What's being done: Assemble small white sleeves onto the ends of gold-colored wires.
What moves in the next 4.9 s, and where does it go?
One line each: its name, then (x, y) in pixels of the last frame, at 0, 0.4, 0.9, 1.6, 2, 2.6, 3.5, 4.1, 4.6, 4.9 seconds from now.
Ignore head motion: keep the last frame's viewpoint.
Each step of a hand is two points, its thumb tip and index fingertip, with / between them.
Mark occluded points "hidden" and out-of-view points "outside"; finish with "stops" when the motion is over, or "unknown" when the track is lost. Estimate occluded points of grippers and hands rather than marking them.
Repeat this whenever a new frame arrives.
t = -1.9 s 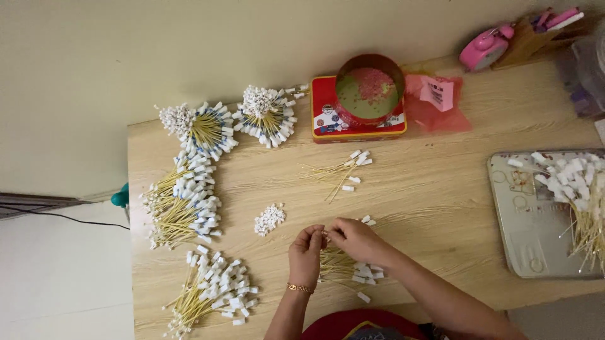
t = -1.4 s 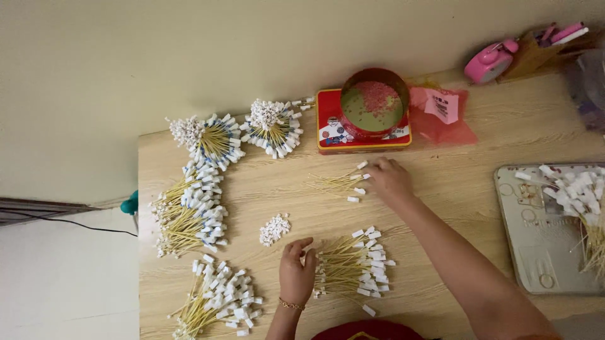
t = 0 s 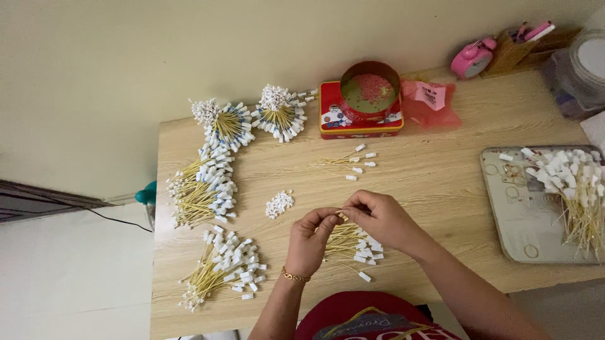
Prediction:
gold wire with white connector: (357, 211) (356, 211) (352, 207) (360, 199) (352, 209) (355, 218) (355, 214) (352, 214) (334, 216) hidden
small white sleeve: hidden hidden hidden (290, 199) (333, 210) (334, 218) (337, 216) (335, 215) hidden hidden
left hand: (336, 220)/(340, 215) (333, 216)/(338, 212) (327, 211)/(329, 211) (299, 195)/(299, 195) (329, 215)/(330, 210) (329, 222)/(333, 216) (331, 220)/(334, 214) (332, 222)/(334, 217) (320, 228)/(320, 226) (311, 223)/(309, 215)
right hand: (345, 213)/(347, 212) (345, 213)/(347, 216) (343, 213)/(346, 214) (351, 201)/(355, 207) (345, 210)/(351, 214) (347, 220)/(352, 222) (346, 220)/(350, 219) (339, 219)/(344, 220) (342, 194)/(345, 195) (347, 185)/(347, 179)

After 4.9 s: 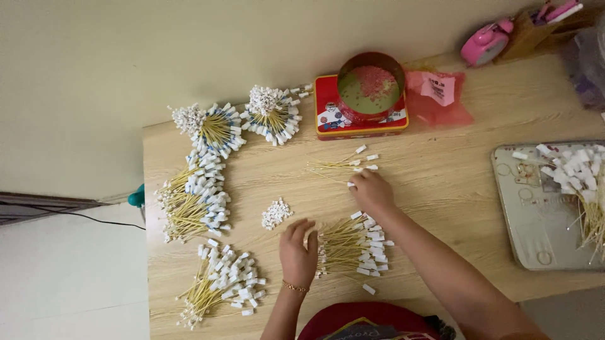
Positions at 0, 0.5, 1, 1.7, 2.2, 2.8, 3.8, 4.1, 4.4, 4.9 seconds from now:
gold wire with white connector: (334, 181) (361, 215) (355, 231) (348, 222) (347, 223) (351, 232) (359, 219) (356, 217) (354, 230) (356, 242)
left hand: (313, 233)/(311, 224) (329, 223)/(329, 222) (329, 233)/(333, 229) (302, 223)/(307, 222) (301, 225)/(307, 224) (325, 233)/(329, 230) (294, 208)/(291, 210) (309, 214)/(308, 211) (320, 226)/(326, 217) (325, 237)/(331, 229)
right hand: (352, 187)/(352, 180) (390, 217)/(388, 205) (341, 238)/(343, 230) (373, 233)/(367, 208) (377, 232)/(370, 203) (338, 236)/(341, 232) (349, 225)/(352, 226) (345, 220)/(346, 223) (344, 230)/(348, 233) (346, 247)/(351, 246)

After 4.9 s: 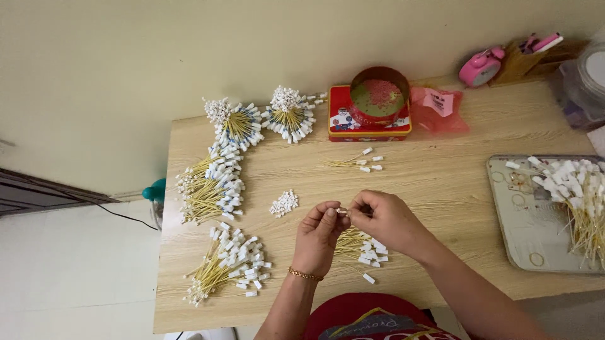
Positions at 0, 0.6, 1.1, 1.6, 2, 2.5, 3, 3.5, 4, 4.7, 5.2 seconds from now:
gold wire with white connector: (360, 211) (364, 210) (365, 209) (361, 208) (339, 217) hidden hidden hidden hidden hidden hidden
gold wire with white connector: (347, 165) (347, 165) (347, 165) (347, 165) (347, 165) (344, 168) (364, 190) (361, 201) (359, 210) (359, 213) (350, 219)
left hand: (331, 212)/(337, 206) (335, 213)/(339, 208) (338, 214)/(342, 209) (341, 214)/(345, 210) (321, 230)/(321, 226) (320, 224)/(321, 218) (356, 199)/(355, 192) (339, 209)/(341, 209) (342, 207)/(345, 206) (336, 214)/(339, 211) (337, 226)/(337, 223)
right hand: (351, 215)/(355, 216) (352, 213)/(358, 214) (353, 213)/(359, 214) (349, 213)/(354, 213) (352, 198)/(356, 200) (360, 178)/(363, 170) (373, 200)/(371, 192) (375, 204)/(377, 188) (350, 210)/(350, 212) (352, 214)/(353, 216) (344, 224)/(345, 223)

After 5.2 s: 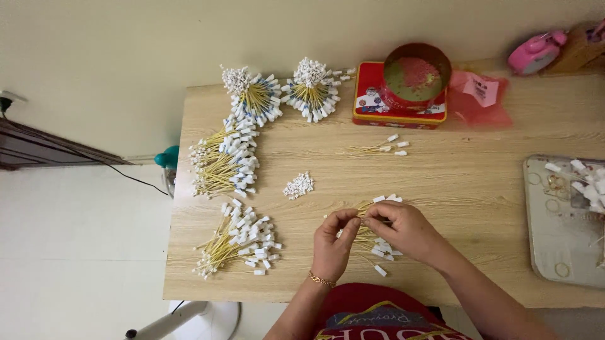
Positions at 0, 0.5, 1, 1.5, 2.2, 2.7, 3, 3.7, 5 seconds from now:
gold wire with white connector: (375, 219) (374, 209) (383, 210) (406, 213) (413, 227) (408, 231) (407, 227) (407, 226) hidden
gold wire with white connector: (381, 152) (381, 152) (381, 152) (381, 152) (381, 152) (381, 152) (381, 152) (381, 152) (383, 172)
left hand: (357, 222)/(357, 218) (314, 206)/(311, 201) (291, 204)/(290, 203) (327, 202)/(332, 194) (364, 214)/(372, 211) (365, 215)/(373, 218) (359, 213)/(367, 209) (364, 218)/(370, 213) (364, 203)/(361, 188)
right hand: (366, 223)/(367, 221) (362, 217)/(365, 217) (369, 216)/(369, 218) (383, 210)/(382, 216) (387, 218)/(389, 223) (384, 221)/(389, 222) (387, 220)/(389, 220) (385, 220)/(386, 222) (409, 179)/(410, 173)

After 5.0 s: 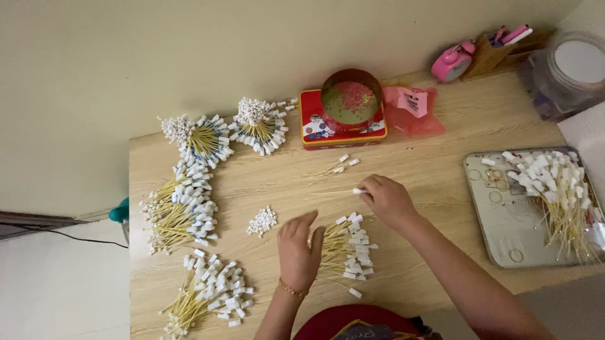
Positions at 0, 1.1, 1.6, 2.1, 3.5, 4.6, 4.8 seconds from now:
gold wire with white connector: (337, 193) (340, 238) (338, 239) (341, 238) (335, 232) (350, 250) (351, 248)
left hand: (321, 228)/(316, 215) (323, 245)/(324, 242) (320, 243)/(322, 241) (317, 244)/(320, 238) (259, 237)/(256, 239) (323, 255)/(325, 247) (323, 255)/(325, 247)
right hand: (362, 194)/(363, 189) (331, 241)/(330, 240) (329, 245)/(329, 240) (333, 242)/(334, 238) (324, 238)/(327, 240) (341, 259)/(342, 255) (341, 258)/(344, 255)

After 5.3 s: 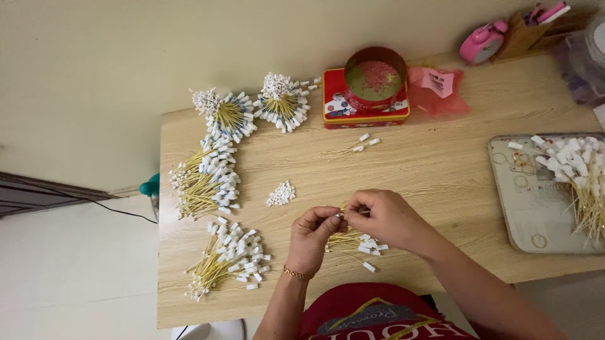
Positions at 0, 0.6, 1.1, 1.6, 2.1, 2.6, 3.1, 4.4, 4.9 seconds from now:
gold wire with white connector: (358, 211) (336, 208) hidden hidden hidden hidden hidden hidden hidden
gold wire with white connector: (356, 147) (356, 147) (348, 160) (363, 191) (351, 208) (352, 207) (351, 208) (355, 203) (362, 217)
small white sleeve: hidden hidden hidden hidden hidden hidden hidden (326, 202) (338, 218)
left hand: (336, 218)/(338, 212) (318, 227)/(318, 221) (326, 199)/(322, 188) (332, 206)/(333, 205) (330, 215)/(330, 211) (331, 213)/(334, 208) (333, 215)/(334, 213) (322, 206)/(325, 204) (331, 220)/(338, 215)
right hand: (348, 218)/(351, 216) (361, 169)/(361, 163) (374, 164)/(375, 156) (391, 189)/(391, 177) (340, 214)/(345, 207) (342, 209)/(342, 210) (341, 213)/(340, 210) (343, 209)/(345, 211) (352, 221)/(355, 222)

